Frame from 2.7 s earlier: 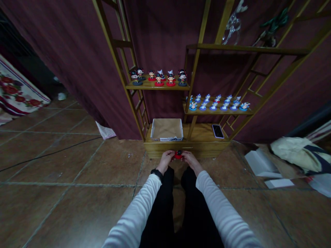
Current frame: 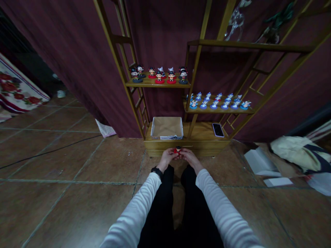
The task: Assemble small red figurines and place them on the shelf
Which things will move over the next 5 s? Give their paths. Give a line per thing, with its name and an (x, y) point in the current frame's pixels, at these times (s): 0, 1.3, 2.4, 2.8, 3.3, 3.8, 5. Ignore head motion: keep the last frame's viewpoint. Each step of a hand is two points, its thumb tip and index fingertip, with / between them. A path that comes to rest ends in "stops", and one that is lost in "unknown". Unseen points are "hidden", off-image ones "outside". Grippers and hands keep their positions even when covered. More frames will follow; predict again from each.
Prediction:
small red figurine with black hair: (176, 150) (176, 151) (168, 134) (182, 155) (182, 153) (178, 151) (179, 152)
left hand: (180, 154)/(178, 151) (179, 157)/(178, 152) (168, 140)/(167, 133) (179, 157)/(180, 151) (179, 157)/(181, 150) (179, 154)/(179, 149) (178, 153)/(178, 149)

